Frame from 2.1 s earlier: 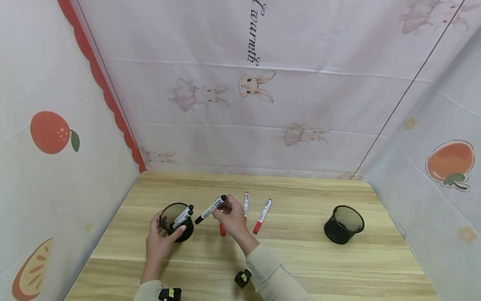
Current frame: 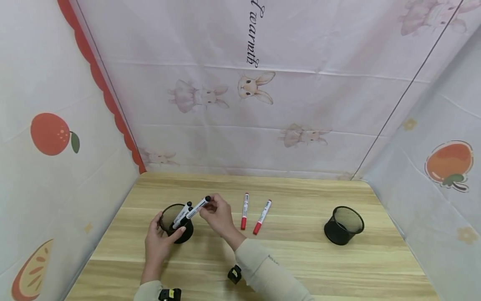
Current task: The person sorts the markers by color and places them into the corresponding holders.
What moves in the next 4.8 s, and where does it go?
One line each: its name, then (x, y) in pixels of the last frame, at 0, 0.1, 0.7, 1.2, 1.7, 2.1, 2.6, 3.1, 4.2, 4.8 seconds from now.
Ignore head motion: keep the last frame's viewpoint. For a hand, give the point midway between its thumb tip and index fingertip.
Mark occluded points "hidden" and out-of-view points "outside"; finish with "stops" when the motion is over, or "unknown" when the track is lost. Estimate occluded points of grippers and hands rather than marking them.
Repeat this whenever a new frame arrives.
white marker with black cap: (196, 209) (195, 209) (191, 214) (188, 216) (183, 218) stops
right hand: (198, 205) (197, 205) (194, 209) (191, 213) (190, 213) (190, 215) (192, 216) (207, 212) (243, 213) (258, 214)

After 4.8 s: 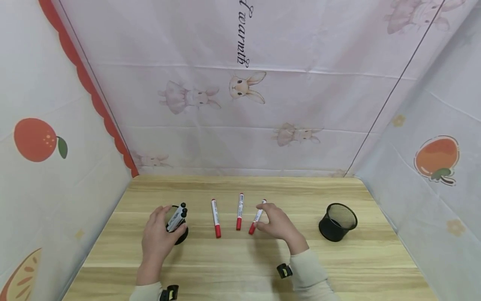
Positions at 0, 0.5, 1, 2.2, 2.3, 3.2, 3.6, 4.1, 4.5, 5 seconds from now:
left hand: (175, 215) (188, 214) (200, 214) (216, 213) stops
right hand: (253, 215) (266, 211) (282, 210) (316, 207) (319, 207) (337, 210) (343, 214) (340, 216) (331, 215) (325, 214)

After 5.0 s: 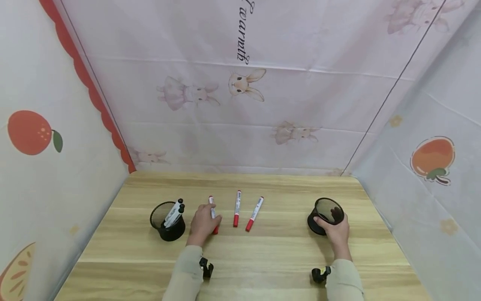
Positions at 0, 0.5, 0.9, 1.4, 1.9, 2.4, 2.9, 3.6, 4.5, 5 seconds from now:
white marker with red cap: (213, 214) (213, 214) (215, 216) (212, 218) (216, 216) (223, 216) (236, 207) (253, 203) (267, 200) (277, 199)
left hand: (215, 210) (213, 207) (213, 206) (212, 207) (216, 205) (220, 203) (231, 198) (246, 199) (260, 198) (269, 199)

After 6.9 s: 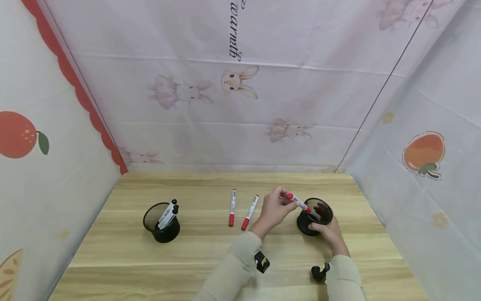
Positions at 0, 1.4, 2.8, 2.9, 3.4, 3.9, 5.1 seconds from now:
white marker with red cap: (299, 203) (308, 211) stops
white marker with red cap: (250, 212) (250, 212) (250, 212) (250, 212) hidden hidden (257, 201)
left hand: (291, 201) (301, 205) (289, 207) (286, 208) (272, 208) (263, 209) (253, 213)

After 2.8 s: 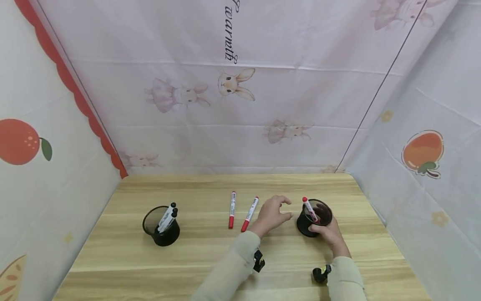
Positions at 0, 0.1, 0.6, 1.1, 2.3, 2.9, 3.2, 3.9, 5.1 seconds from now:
white marker with red cap: (250, 214) (250, 214) hidden hidden (254, 203) (256, 205) (257, 204) (262, 213) (278, 206)
left hand: (288, 208) (285, 209) (271, 209) (263, 211) (253, 215) (255, 209) (257, 208) (261, 201) (277, 194)

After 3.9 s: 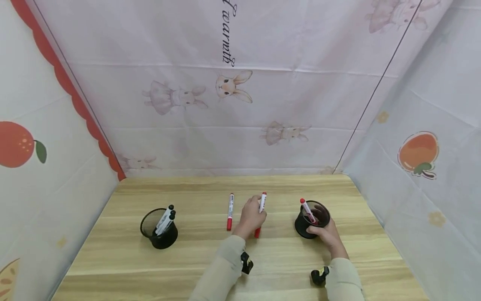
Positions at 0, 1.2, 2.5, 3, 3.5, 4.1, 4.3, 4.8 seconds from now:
white marker with red cap: (261, 214) (277, 206) (291, 204) (293, 200) (292, 199) (300, 207) (300, 207) (305, 213)
left hand: (259, 202) (275, 194) (287, 197) (287, 195) (288, 198) (292, 202) (293, 204) (297, 208)

